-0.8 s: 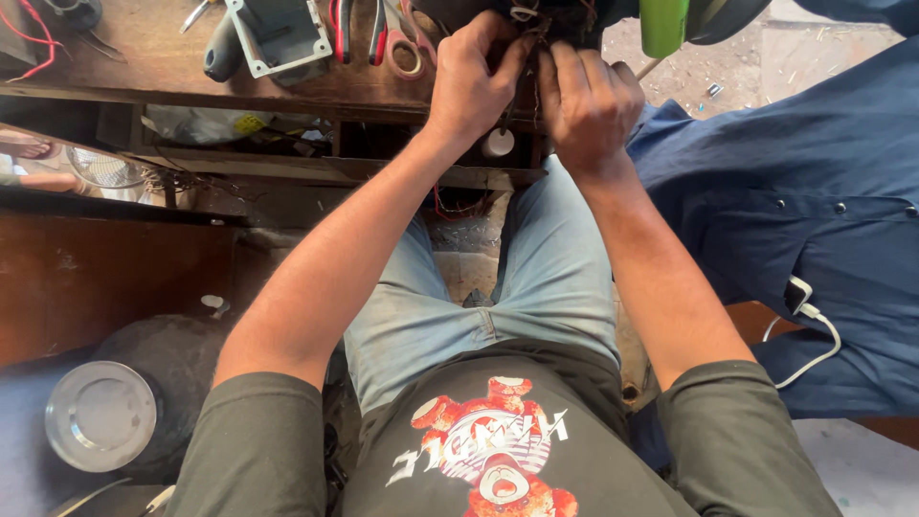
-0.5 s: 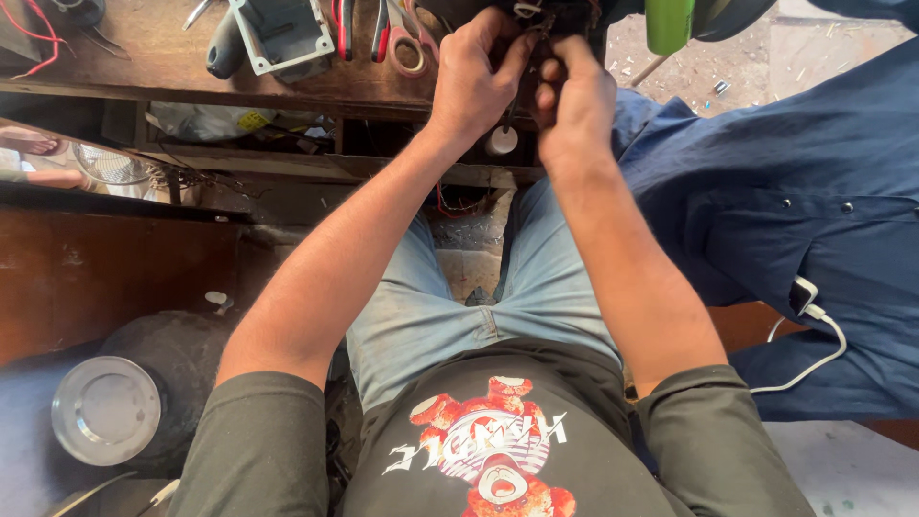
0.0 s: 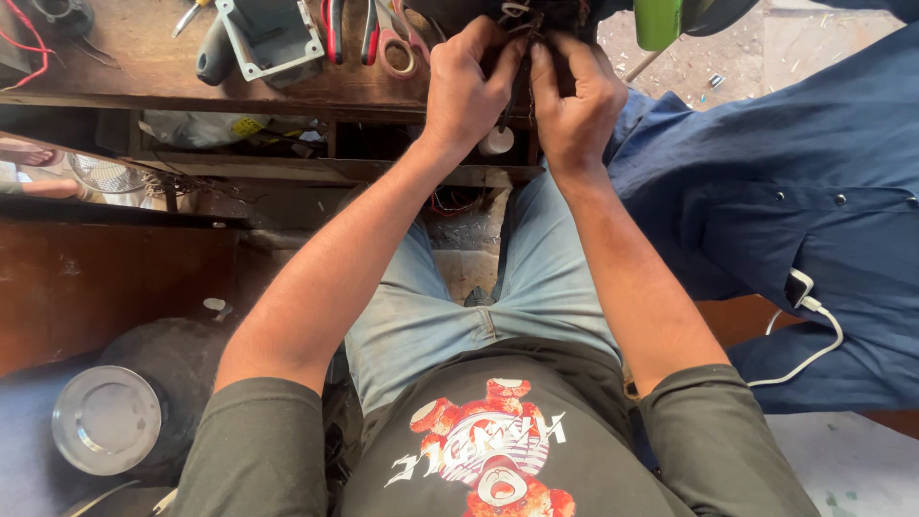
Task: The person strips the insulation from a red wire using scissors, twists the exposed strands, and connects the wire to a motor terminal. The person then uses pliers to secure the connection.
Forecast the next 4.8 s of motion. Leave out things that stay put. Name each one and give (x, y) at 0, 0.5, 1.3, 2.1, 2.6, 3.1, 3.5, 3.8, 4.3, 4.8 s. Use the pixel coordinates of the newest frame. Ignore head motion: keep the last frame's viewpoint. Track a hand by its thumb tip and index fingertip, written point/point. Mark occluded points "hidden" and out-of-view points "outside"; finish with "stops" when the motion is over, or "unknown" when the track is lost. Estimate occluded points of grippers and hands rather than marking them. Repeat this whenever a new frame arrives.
red and black handled pliers: (350, 23) (350, 23) (350, 23) (350, 23) (350, 23) (350, 23) (350, 23) (350, 23) (350, 23) outside
long red wire: (435, 198) (437, 192) (442, 194) (432, 191) (432, 183) (432, 178) (454, 123) stops
left hand: (520, 37)/(509, 46) (519, 33)/(511, 30) (517, 40)/(506, 50) (516, 41)/(505, 49) (508, 46)/(497, 54) (502, 51)/(496, 63) (486, 75)/(465, 67) (397, 186)/(388, 179) (398, 50)/(376, 42) (403, 16)/outside
right hand: (543, 45)/(550, 34) (542, 48)/(544, 39) (542, 54)/(557, 36) (540, 46)/(537, 58) (550, 76)/(547, 38) (535, 47)/(545, 61) (549, 161)/(566, 139) (503, 233)/(505, 225) (494, 238)/(496, 230) (499, 237)/(497, 229)

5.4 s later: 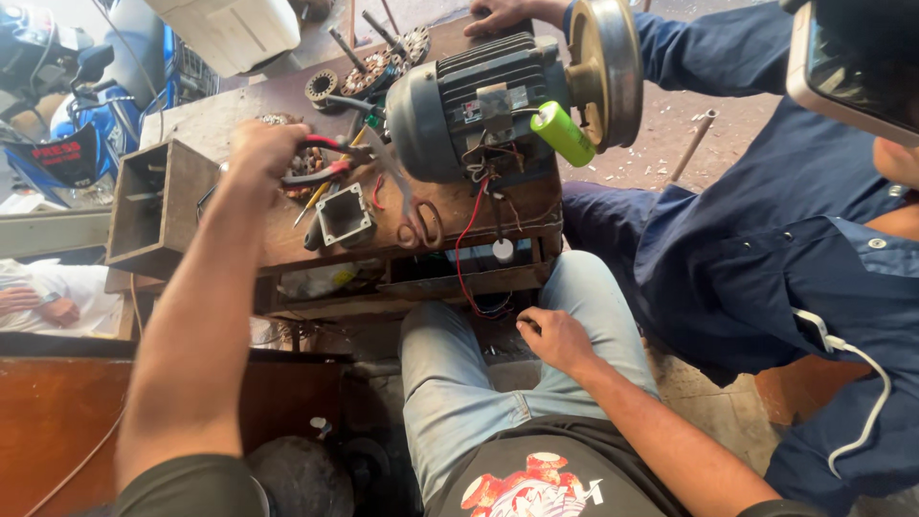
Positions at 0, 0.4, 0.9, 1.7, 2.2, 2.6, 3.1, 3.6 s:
red and black handled pliers: (330, 158) (308, 230) (588, 238) (553, 201) (545, 209) (555, 200) (552, 198) (546, 213)
long red wire: (459, 244) (459, 244) (459, 244) (463, 290) stops
left hand: (312, 122)/(303, 138) (246, 266)/(266, 283) (458, 258)/(454, 254) (483, 179)/(482, 181) stops
right hand: (517, 322)/(517, 319) (419, 322)/(417, 300) (552, 284)/(551, 277) (589, 235)/(573, 204) (583, 242)/(567, 230) (591, 227)/(574, 202) (587, 223)/(573, 201) (571, 247)/(556, 235)

